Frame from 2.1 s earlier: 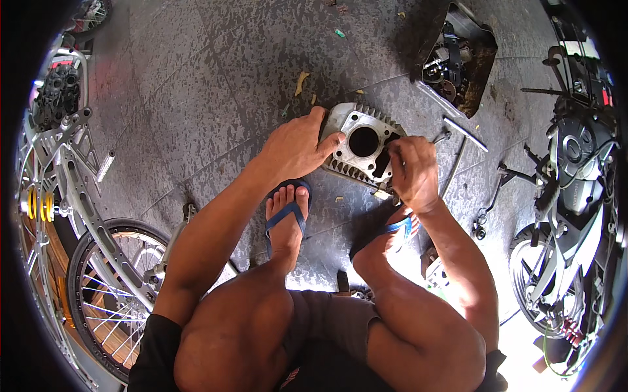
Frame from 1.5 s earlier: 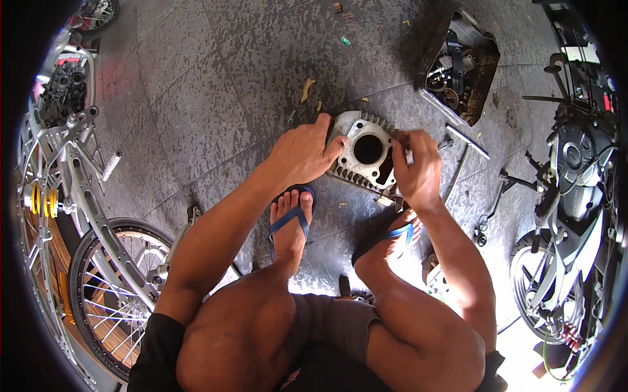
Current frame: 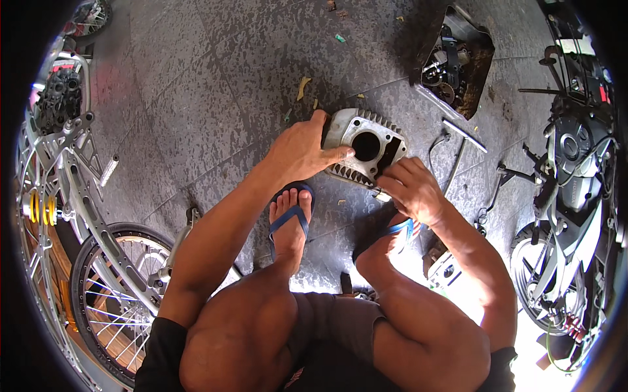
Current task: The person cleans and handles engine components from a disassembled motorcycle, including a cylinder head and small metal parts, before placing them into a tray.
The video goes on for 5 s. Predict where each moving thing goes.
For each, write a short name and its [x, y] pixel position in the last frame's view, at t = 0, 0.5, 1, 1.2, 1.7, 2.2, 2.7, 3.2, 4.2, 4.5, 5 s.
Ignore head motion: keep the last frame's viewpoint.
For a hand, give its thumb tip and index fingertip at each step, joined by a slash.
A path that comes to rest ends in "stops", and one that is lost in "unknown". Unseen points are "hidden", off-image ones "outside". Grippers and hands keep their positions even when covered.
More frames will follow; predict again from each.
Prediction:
thin metal scraper blade: hidden hidden [370, 193] [365, 196] [350, 202] [416, 176] [421, 176] [421, 183] [363, 175] [350, 179] [408, 179]
left hand: [350, 152]/[319, 129] [350, 156]/[318, 125] [349, 157]/[318, 129] [349, 154]/[318, 127] [334, 129]/[320, 121] [364, 154]/[360, 146] [406, 194]/[402, 197] [414, 202]/[407, 206] [355, 196]/[342, 200] [345, 201]/[334, 206] [363, 185]/[357, 167]
right hand: [392, 188]/[381, 179] [401, 184]/[396, 178] [388, 193]/[385, 186] [392, 172]/[391, 164] [367, 205]/[366, 197] [418, 182]/[421, 176] [422, 183]/[425, 179] [424, 178]/[419, 195] [387, 138]/[394, 153] [403, 164]/[400, 172] [397, 188]/[392, 191]

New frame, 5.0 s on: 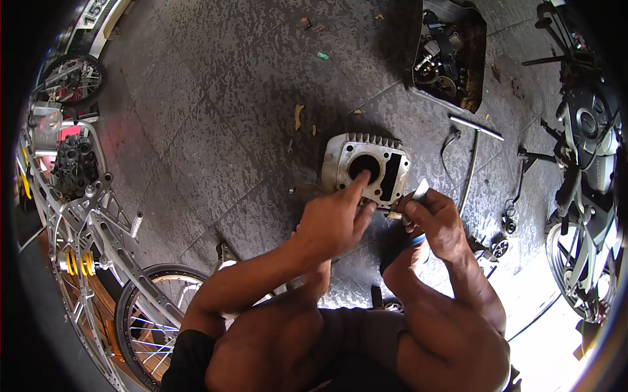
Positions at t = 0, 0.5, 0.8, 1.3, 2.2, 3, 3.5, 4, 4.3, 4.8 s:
finned silver cylinder block: [366, 171] [366, 171] [364, 172] [369, 179] [371, 176] [364, 179] [346, 168] [336, 154] [328, 147] [326, 137]
thin metal scraper blade: [418, 194] [419, 196] [417, 196] [415, 187] [383, 190] [416, 194] [408, 183] [455, 213] [452, 270] [438, 286]
left hand: [373, 208]/[365, 189] [354, 175]/[346, 156] [346, 160]/[330, 135] [374, 183]/[335, 153] [378, 180]/[347, 154] [356, 172]/[331, 154] [338, 149]/[315, 126] [327, 133]/[312, 110] [317, 126]/[294, 102] [304, 127]/[271, 113]
right hand: [406, 206]/[403, 208] [410, 203]/[409, 208] [408, 205]/[407, 206] [412, 190]/[397, 188] [396, 198]/[398, 200] [421, 198]/[411, 216] [416, 193]/[408, 195] [450, 227]/[445, 222] [451, 279]/[446, 272] [437, 293]/[433, 289]

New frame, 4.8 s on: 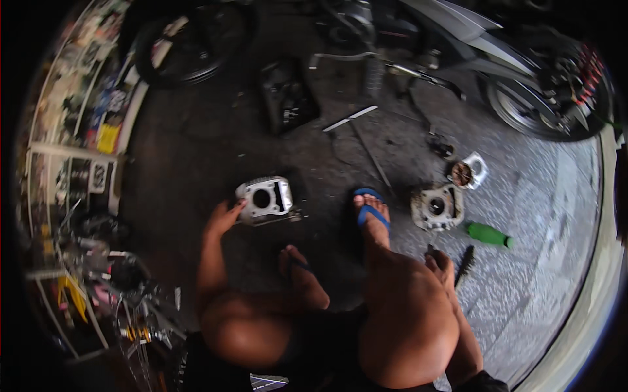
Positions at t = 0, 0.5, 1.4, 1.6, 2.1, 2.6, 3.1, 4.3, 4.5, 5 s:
finned silver cylinder block: [265, 200] [265, 203] [274, 184] [276, 119] [274, 85] [274, 93] [276, 93] [269, 97] stops
thin metal scraper blade: [431, 250] [428, 247] [424, 241] [426, 238] [427, 247] [427, 256] [428, 264] [433, 259] stops
left hand: [246, 200]/[233, 205] [239, 212]/[247, 217] [243, 149]/[245, 175] [230, 114]/[242, 134] [244, 111]/[257, 109] [249, 120]/[267, 114] [248, 114]/[264, 117] [278, 184]/[269, 190] [263, 202]/[253, 206] [257, 228]/[250, 229]
right hand: [432, 256]/[431, 257] [381, 266]/[411, 285] [426, 248]/[427, 254] [427, 249]/[429, 255] [427, 278]/[430, 283] [432, 280]/[434, 285] [429, 271]/[431, 279] [419, 292]/[427, 287] [423, 278]/[432, 271] [416, 279]/[423, 277]

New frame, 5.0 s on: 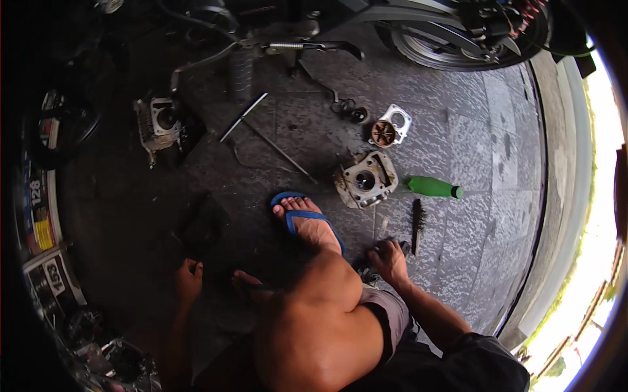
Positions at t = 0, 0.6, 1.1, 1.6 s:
dark crumpled rag: [379, 263] [389, 257] [395, 254] hidden
left hand: [199, 264]/[194, 267] [198, 249]/[191, 249] [173, 208]/[169, 207] [156, 147]/[156, 153]
right hand: [371, 252]/[378, 246] [372, 243]/[374, 240] [417, 246]/[427, 244] [420, 248]/[426, 249]

